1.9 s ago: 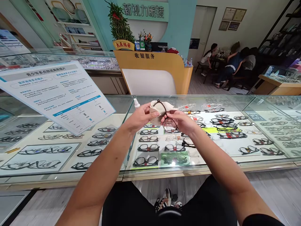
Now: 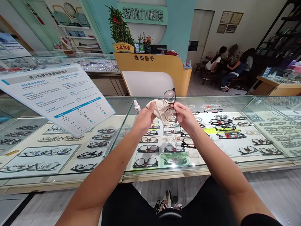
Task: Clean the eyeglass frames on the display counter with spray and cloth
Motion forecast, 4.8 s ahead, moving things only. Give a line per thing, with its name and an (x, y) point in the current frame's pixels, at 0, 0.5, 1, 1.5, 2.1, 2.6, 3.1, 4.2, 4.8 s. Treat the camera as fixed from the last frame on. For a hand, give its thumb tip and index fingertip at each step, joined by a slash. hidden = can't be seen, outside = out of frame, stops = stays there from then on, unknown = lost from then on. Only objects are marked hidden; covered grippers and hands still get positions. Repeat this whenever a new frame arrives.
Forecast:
beige cleaning cloth: (159, 109) (167, 121) (168, 119) (168, 120) (166, 123) (168, 121) (167, 120) (168, 125) (167, 124)
left hand: (155, 101)/(161, 109) (168, 112)/(166, 123) (171, 120)/(171, 120) (173, 116)/(173, 114) (168, 111)/(168, 117) (175, 121)/(172, 116) (172, 115)/(170, 113) (167, 111)/(168, 112) (170, 113)/(168, 110)
right hand: (171, 106)/(172, 107) (168, 109)/(169, 111) (170, 108)/(168, 110) (170, 107)/(167, 109) (167, 110)/(169, 114) (168, 108)/(171, 111) (167, 108)/(167, 111) stops

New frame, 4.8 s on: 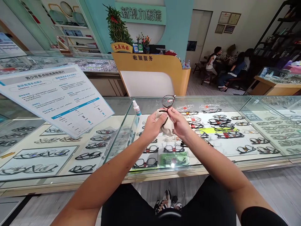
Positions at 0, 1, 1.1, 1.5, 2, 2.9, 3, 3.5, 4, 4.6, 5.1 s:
round tortoiseshell eyeglasses: (167, 110) (175, 101) (175, 102) (172, 113) (187, 82) (177, 55) (177, 55) (177, 54) (175, 54) (175, 57) (174, 58)
beige cleaning cloth: (166, 124) (151, 134) (150, 135) (150, 125) stops
left hand: (169, 114)/(168, 110) (164, 126)/(161, 124) (165, 123)/(162, 119) (169, 120)/(160, 94) (179, 99)/(165, 67) (164, 75)/(145, 42) (163, 72)/(146, 43) (165, 71)/(148, 44) (166, 67)/(145, 45) (165, 76)/(144, 47) (167, 76)/(146, 45)
right hand: (166, 109)/(168, 112) (179, 102)/(180, 105) (178, 103)/(179, 106) (173, 113)/(174, 117) (188, 76)/(189, 90) (191, 74)/(201, 48) (191, 73)/(200, 48) (194, 71)/(203, 48) (191, 71)/(197, 53) (187, 70)/(193, 54) (185, 73)/(189, 59)

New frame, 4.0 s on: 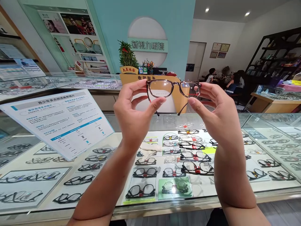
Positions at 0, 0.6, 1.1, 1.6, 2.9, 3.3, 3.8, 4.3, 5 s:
round tortoiseshell eyeglasses: (174, 89) (175, 90) (174, 91) (172, 92) (173, 87) (171, 88) (168, 88) (171, 90) (173, 92)
left hand: (166, 100)/(149, 82) (165, 107)/(148, 83) (167, 107)/(150, 83) (171, 103)/(151, 83) (167, 103)/(147, 78) (169, 103)/(143, 79) (167, 101)/(139, 75) (169, 106)/(139, 77) (172, 107)/(140, 74)
right hand: (189, 102)/(194, 86) (186, 100)/(190, 86) (184, 102)/(188, 89) (184, 103)/(184, 92) (182, 99)/(194, 75) (180, 100)/(192, 77) (182, 98)/(190, 78) (204, 86)/(200, 85) (210, 85)/(198, 82)

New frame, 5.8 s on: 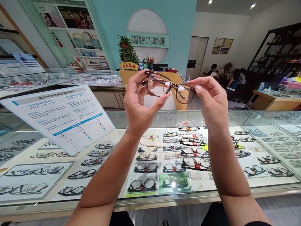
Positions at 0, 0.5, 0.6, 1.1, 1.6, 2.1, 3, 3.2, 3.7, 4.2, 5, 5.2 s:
round tortoiseshell eyeglasses: (171, 88) (174, 99) (174, 99) (183, 96) (224, 132) (225, 146) (216, 141) stops
black-framed eyeglasses: hidden hidden hidden hidden hidden hidden hidden (220, 124) (215, 119) (206, 113) (173, 131) (173, 131)
left hand: (171, 102)/(149, 68) (175, 110)/(166, 77) (175, 111)/(167, 78) (172, 108)/(160, 74) (164, 104)/(162, 95) (162, 130)/(159, 129) (151, 135)/(153, 133) (151, 136)/(152, 134) (153, 134)/(150, 132) (170, 120)/(161, 122) (168, 134)/(156, 138) (171, 131)/(158, 137)
right hand: (193, 83)/(190, 85) (176, 102)/(176, 105) (177, 104)/(175, 106) (187, 98)/(186, 100) (222, 117)/(225, 120) (224, 124)/(230, 129) (225, 115)/(226, 117) (223, 113)/(223, 115) (219, 112)/(218, 112) (213, 99)/(211, 102) (182, 115)/(179, 125) (181, 116)/(178, 126)

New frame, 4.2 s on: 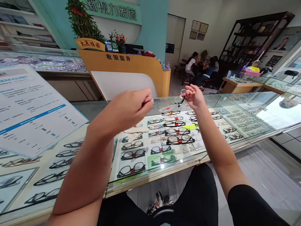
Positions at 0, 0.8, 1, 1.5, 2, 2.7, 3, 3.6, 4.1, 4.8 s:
black-framed eyeglasses: (184, 97) (155, 115) (155, 115) (153, 117) (150, 116) (149, 116) (151, 115) (151, 117) (154, 108) (161, 103)
left hand: (150, 102)/(141, 105) (150, 119)/(139, 125) (153, 116)/(140, 123) (153, 118)/(153, 113) (153, 116)/(149, 113) (152, 116)/(147, 114) (152, 115)/(149, 113) (133, 110)/(138, 108) (145, 114)/(148, 111) (153, 117)/(152, 119)
right hand: (189, 84)/(188, 87) (162, 98)/(160, 109) (161, 100)/(159, 110) (160, 102)/(159, 111) (158, 105)/(160, 113) (150, 116)/(153, 116) (151, 115)/(154, 116) (150, 118)/(153, 119) (157, 109)/(159, 110) (161, 104)/(161, 105)

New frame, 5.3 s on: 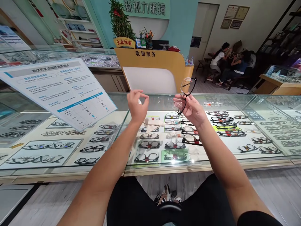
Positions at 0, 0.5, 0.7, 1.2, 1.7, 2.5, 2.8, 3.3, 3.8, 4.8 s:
beige cleaning cloth: (153, 122) (153, 122) (153, 122) (153, 122) (153, 122) (153, 122) (153, 122) (153, 122) (153, 122) (154, 113)
small white spray bottle: (140, 102) (139, 104) (140, 103) (153, 104) (155, 105) (160, 112) (154, 104) (141, 104) (141, 101) (141, 101)
black-framed eyeglasses: (185, 96) (180, 98) (179, 98) (174, 102) (168, 107) (174, 103) (174, 102) (172, 103) (176, 100) (175, 101)
left hand: (146, 98)/(147, 99) (145, 106)/(140, 103) (146, 106)/(143, 103) (148, 89)/(155, 108) (160, 98)/(158, 109) (169, 109)/(160, 115) (160, 100)/(156, 108) (146, 107)/(143, 105) (159, 109)/(156, 109) (162, 106)/(157, 105)
right hand: (186, 97)/(183, 97) (181, 99)/(182, 103) (181, 99)/(181, 104) (174, 103)/(174, 106) (167, 108)/(166, 111) (174, 102)/(172, 104) (173, 102)/(172, 105) (173, 103)/(171, 105) (176, 100)/(174, 102) (176, 100)/(174, 103)

